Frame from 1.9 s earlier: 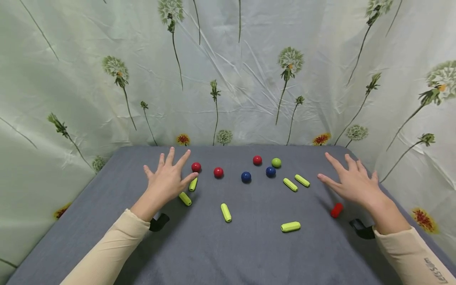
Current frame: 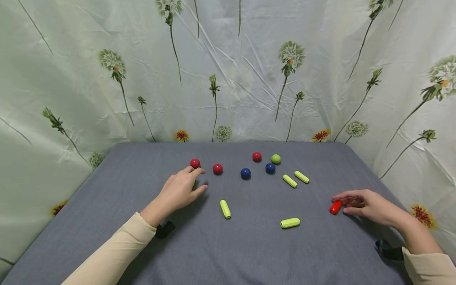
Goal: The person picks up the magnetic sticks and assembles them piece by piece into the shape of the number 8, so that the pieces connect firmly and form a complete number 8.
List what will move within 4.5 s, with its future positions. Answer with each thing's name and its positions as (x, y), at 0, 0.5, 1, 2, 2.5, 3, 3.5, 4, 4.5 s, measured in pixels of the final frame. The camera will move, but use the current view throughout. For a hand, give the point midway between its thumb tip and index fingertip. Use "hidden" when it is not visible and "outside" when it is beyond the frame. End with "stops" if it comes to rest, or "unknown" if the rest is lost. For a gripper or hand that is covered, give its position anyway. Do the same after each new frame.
red magnetic stick: (336, 207) (336, 208) (337, 208) (305, 194) (293, 193) (283, 192) (275, 193) (269, 192) (264, 190)
red magnetic ball: (217, 169) (217, 169) (217, 169) (217, 169) (217, 169) (218, 168) (219, 169) (220, 172) (226, 178)
left hand: (203, 182) (204, 182) (207, 182) (215, 175) (218, 171) (219, 171) (219, 170) (221, 173) (227, 179)
right hand: (337, 208) (337, 208) (339, 209) (309, 198) (297, 197) (286, 196) (278, 195) (272, 194) (267, 194)

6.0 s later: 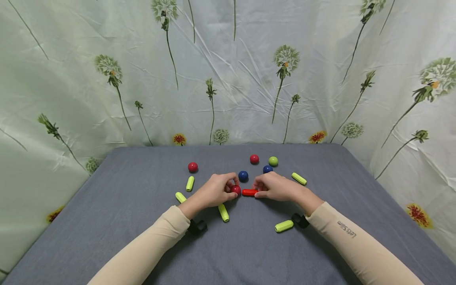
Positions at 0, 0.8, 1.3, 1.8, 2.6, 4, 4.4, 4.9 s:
red magnetic ball: (254, 159) (254, 159) (254, 159) (254, 159) (254, 159) (254, 160) (259, 160) (264, 171)
right hand: (253, 195) (252, 193) (259, 178) (256, 161) (253, 158) (251, 161) (256, 162) (261, 173)

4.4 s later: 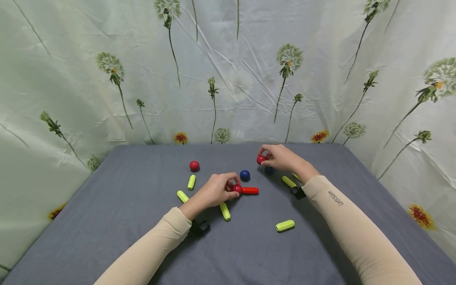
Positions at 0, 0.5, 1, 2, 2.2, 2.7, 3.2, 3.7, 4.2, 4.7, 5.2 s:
red magnetic ball: (261, 160) (266, 170) (269, 182) (265, 190) stops
left hand: (238, 192) (238, 192) (237, 192) (237, 193) (237, 192) (237, 193) (238, 191) (234, 189) (224, 198) (227, 206) (230, 209)
right hand: (258, 161) (263, 173) (266, 185) (262, 191) stops

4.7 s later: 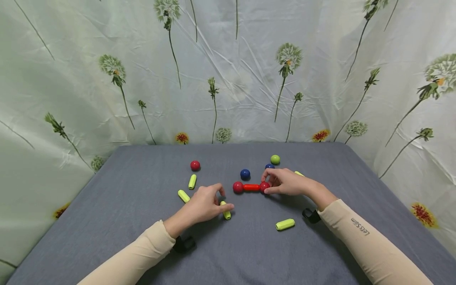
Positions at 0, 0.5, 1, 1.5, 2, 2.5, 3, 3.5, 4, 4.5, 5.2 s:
yellow-green magnetic stick: (226, 210) (226, 209) (227, 210) (227, 209) (233, 203) (234, 200) stops
left hand: (226, 205) (229, 208) (228, 211) (227, 211) (232, 204) (233, 199) (234, 198) (235, 199) (236, 199) (235, 198) (234, 189)

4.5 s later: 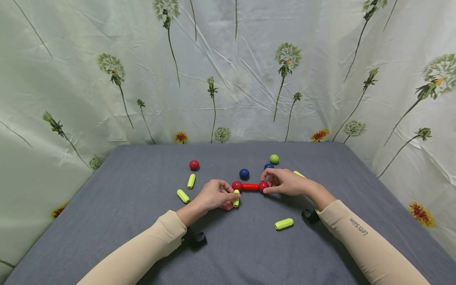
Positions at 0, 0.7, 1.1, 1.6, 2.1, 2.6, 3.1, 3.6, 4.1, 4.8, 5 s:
left hand: (234, 197) (233, 188) (237, 187) stops
right hand: (262, 188) (262, 189) (262, 189) (262, 188) (269, 180) (276, 172) (280, 164) (278, 160) (276, 160) stops

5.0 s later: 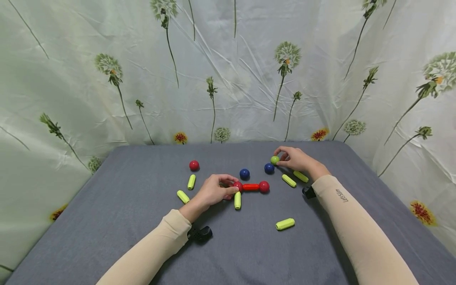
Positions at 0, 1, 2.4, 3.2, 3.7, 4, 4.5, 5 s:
green magnetic ball: (275, 160) (276, 160) (283, 161) (269, 177) (256, 194) (250, 204) (245, 210) (242, 212)
right hand: (275, 161) (275, 161) (283, 163) (270, 179) (255, 197) (248, 207) (243, 213) (240, 215)

